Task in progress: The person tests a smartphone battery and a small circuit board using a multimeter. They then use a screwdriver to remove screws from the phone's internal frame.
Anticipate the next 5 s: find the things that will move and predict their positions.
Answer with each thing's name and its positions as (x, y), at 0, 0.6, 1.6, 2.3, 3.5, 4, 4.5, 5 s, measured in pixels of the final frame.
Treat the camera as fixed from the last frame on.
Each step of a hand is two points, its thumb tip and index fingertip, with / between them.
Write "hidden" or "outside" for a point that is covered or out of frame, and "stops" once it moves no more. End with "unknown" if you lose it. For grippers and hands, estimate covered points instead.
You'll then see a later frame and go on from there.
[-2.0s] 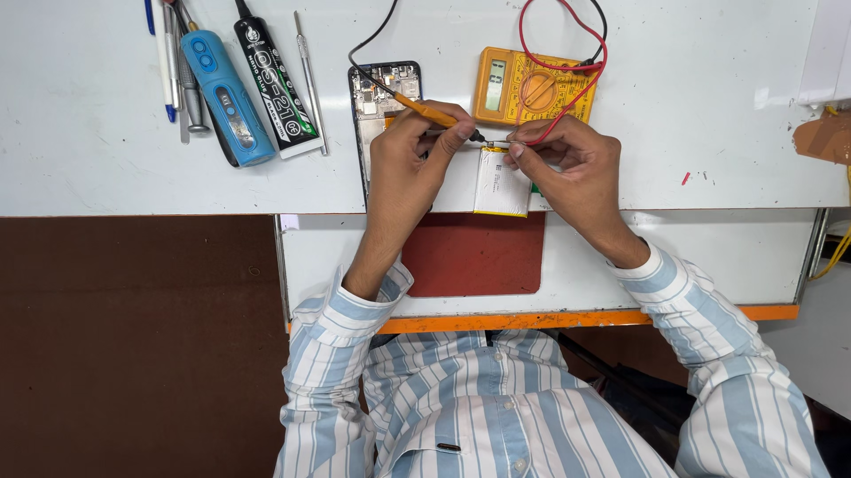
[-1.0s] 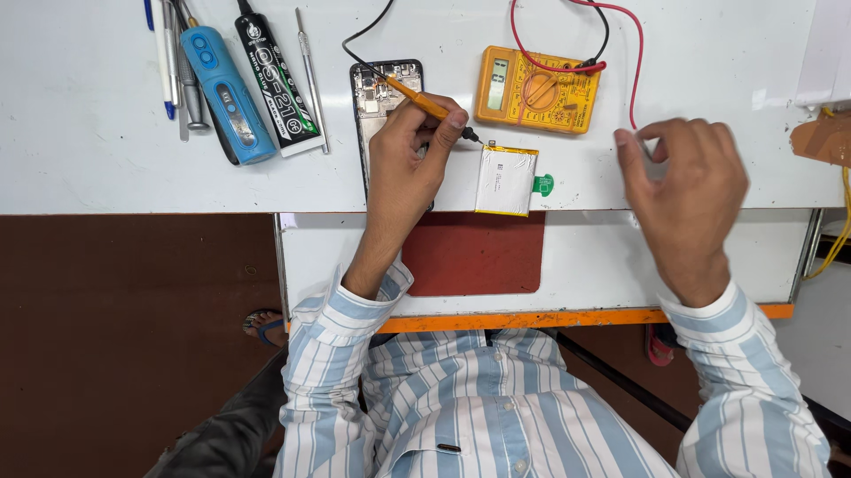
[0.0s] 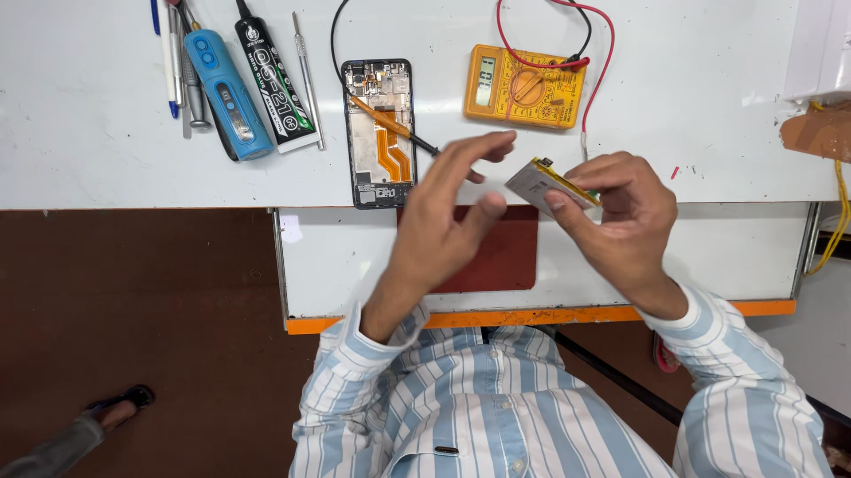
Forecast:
silver phone battery with yellow edges: (551, 190) (511, 239) (489, 232) (484, 240) stops
left hand: (499, 205)/(496, 142) (555, 279)/(511, 174) (499, 223)/(523, 210) (504, 239)/(515, 221) (496, 241)/(498, 228) (493, 237)/(496, 228) (494, 235)/(500, 220) (498, 236)/(502, 224)
right hand: (552, 198)/(576, 177) (534, 216)/(526, 200) (540, 218)/(541, 206) (532, 222)/(534, 211) (510, 224)/(506, 217) (511, 224)/(505, 215) (512, 220)/(510, 215) (514, 214)/(515, 217)

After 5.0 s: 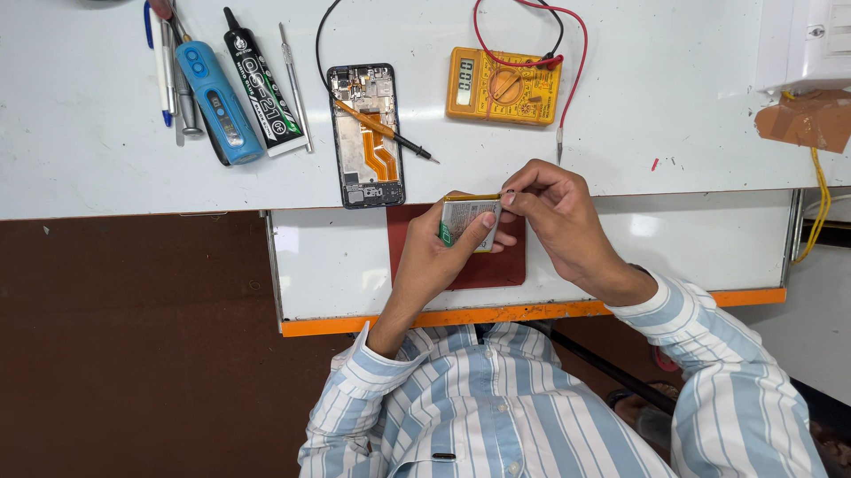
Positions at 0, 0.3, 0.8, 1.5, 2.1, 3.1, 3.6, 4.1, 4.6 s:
silver phone battery with yellow edges: (469, 223) (463, 220) (478, 230) (473, 225) (467, 189) stops
orange and black multimeter probe: (383, 130) (383, 130) (383, 130) (383, 130) (383, 130) (377, 131) (381, 120) (428, 97) (459, 146)
multimeter probe with red lead: (560, 147) (560, 147) (560, 147) (560, 147) (560, 147) (567, 139) (509, 186) (544, 144) (546, 138)
left hand: (488, 218)/(493, 207) (482, 211)/(490, 200) (505, 228)/(505, 211) (497, 223)/(499, 213) (485, 184)/(461, 163) (421, 156)/(416, 132) (422, 162)/(415, 140) (450, 153)/(424, 101) (493, 169)/(485, 151)
right hand: (504, 195)/(505, 199) (508, 203)/(499, 192) (522, 209)/(521, 202) (517, 208)/(509, 199) (576, 140)/(589, 136) (574, 126)/(561, 111) (510, 199)/(501, 188) (550, 148)/(546, 141) (555, 141)/(551, 134)

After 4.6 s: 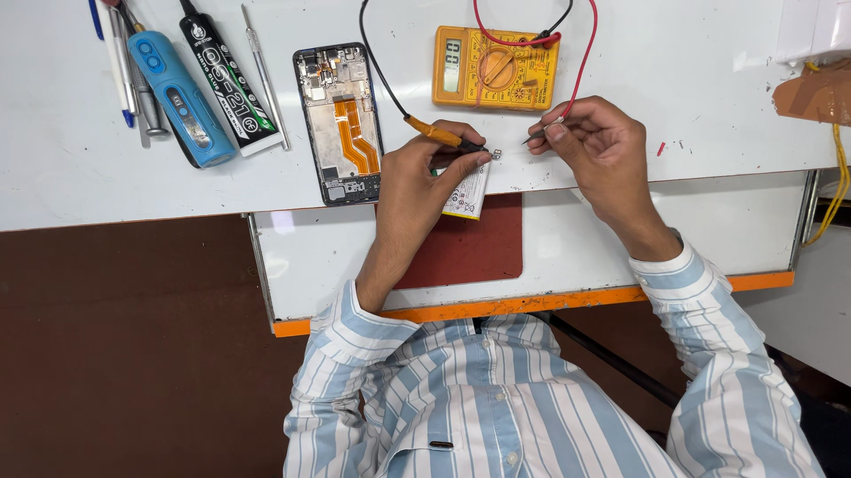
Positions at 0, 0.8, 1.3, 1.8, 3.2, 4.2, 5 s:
orange and black multimeter probe: (449, 138) (454, 158) stops
multimeter probe with red lead: (540, 131) (538, 134) (531, 137) (521, 142) (519, 146) (516, 151) (514, 151)
right hand: (551, 128)/(547, 120) (546, 133)/(544, 124) (537, 140)/(534, 131) (525, 148)/(524, 136) stops

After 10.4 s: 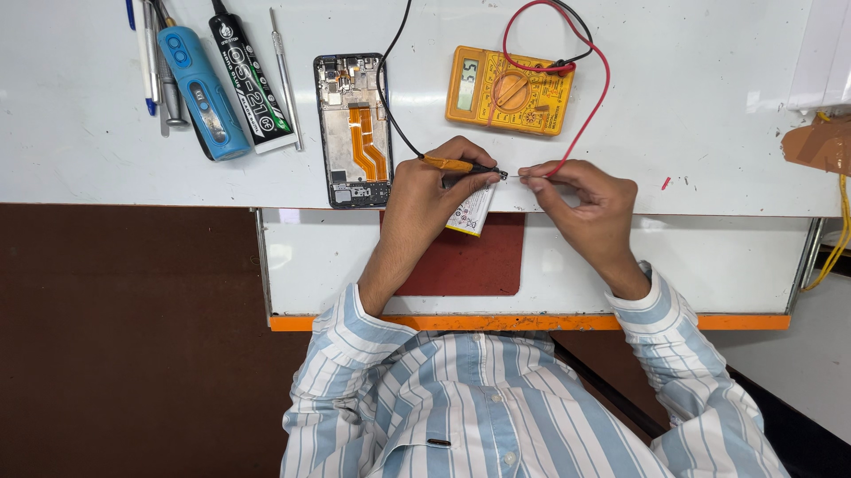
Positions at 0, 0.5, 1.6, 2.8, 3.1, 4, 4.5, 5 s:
multimeter probe with red lead: (532, 177) (562, 167) (552, 167) (541, 171) (536, 178) (530, 183) (546, 167) (542, 168)
right hand: (534, 182)/(534, 168) (567, 164)/(572, 159) (559, 167)/(564, 159) (546, 179)/(546, 167) (538, 186)/(543, 175) (535, 192)/(537, 181) (549, 173)/(553, 161) (544, 175)/(547, 163)

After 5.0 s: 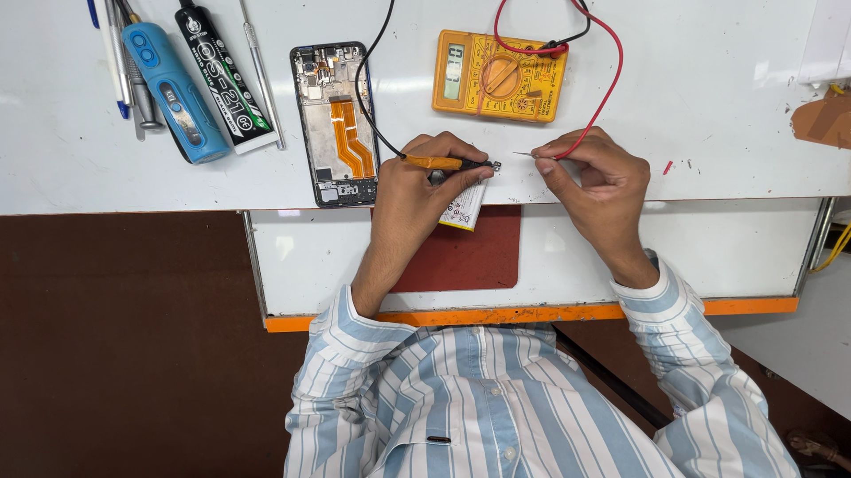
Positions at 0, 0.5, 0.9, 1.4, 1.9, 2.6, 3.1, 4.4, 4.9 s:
multimeter probe with red lead: (537, 155) (523, 165) (523, 165) (523, 167) (524, 168) (550, 155) hidden (567, 119) (539, 141)
left hand: (490, 177)/(477, 163) (491, 174)/(479, 162) (491, 176)/(480, 164) (491, 177)/(480, 165) (493, 177)/(482, 164) (493, 170)/(482, 158) (491, 155)/(473, 147) (492, 164)/(476, 154) (491, 174)/(478, 158)
right hand: (540, 162)/(542, 150) (523, 174)/(525, 160) (524, 174)/(525, 160) (524, 176)/(526, 163) (527, 177)/(527, 163) (553, 157)/(556, 137) (533, 95)/(530, 72) (565, 104)/(552, 88) (549, 143)/(552, 128)

